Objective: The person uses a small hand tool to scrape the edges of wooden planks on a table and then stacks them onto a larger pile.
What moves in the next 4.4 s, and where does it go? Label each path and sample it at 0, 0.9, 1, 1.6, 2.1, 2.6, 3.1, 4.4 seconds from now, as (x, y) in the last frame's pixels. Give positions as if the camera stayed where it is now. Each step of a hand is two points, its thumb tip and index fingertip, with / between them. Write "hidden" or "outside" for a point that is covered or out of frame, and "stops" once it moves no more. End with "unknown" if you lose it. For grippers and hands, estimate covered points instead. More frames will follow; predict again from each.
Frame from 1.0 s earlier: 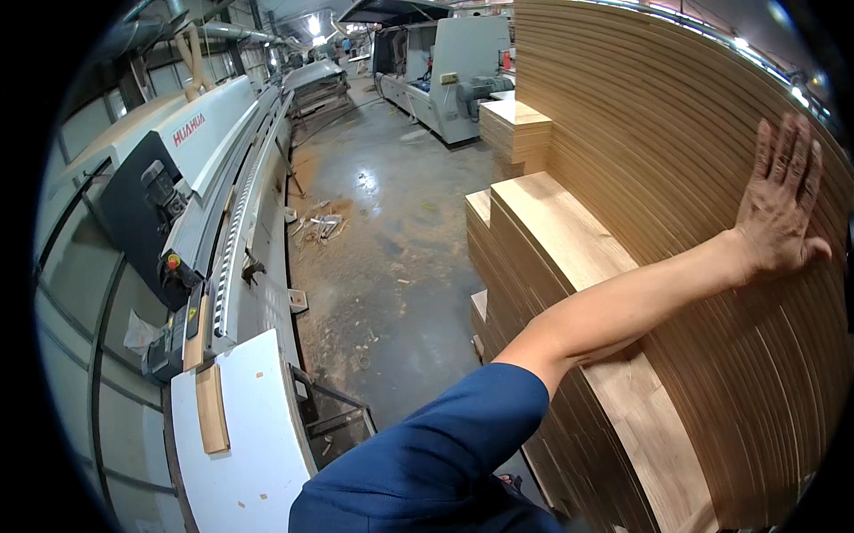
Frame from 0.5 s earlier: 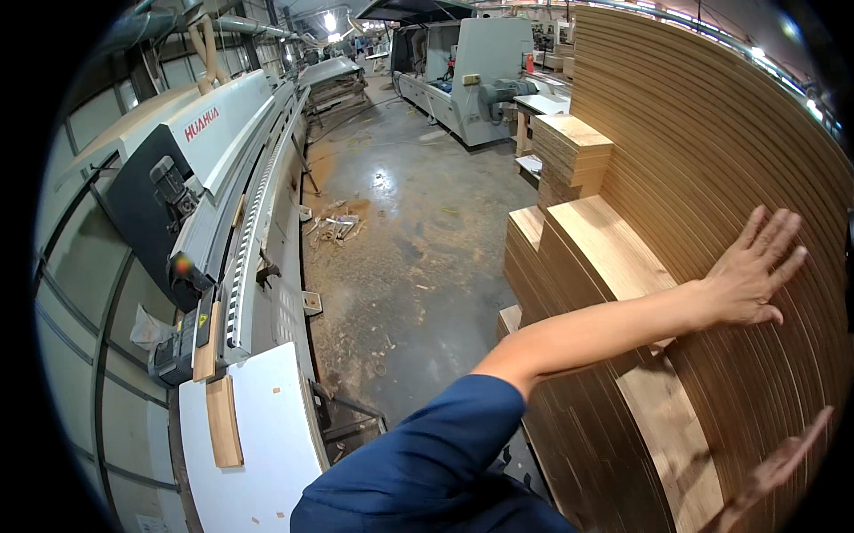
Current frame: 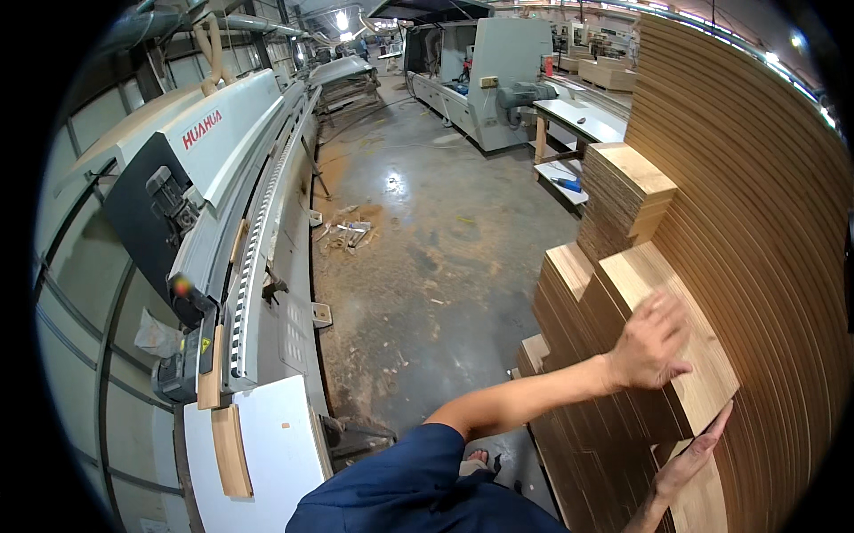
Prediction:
left hand: (693, 378)/(688, 326) (680, 324)/(676, 279) (664, 321)/(665, 272) (588, 267)/(558, 243) (565, 256)/(547, 244) (578, 262)/(588, 260) (582, 250)/(593, 251) (420, 436)/(425, 443)
right hand: (715, 442)/(733, 407) (667, 424)/(709, 409) (665, 425)/(709, 409) (663, 422)/(717, 401) (659, 428)/(711, 402) (663, 429)/(716, 403) (669, 427)/(684, 420) (591, 484)/(625, 428)

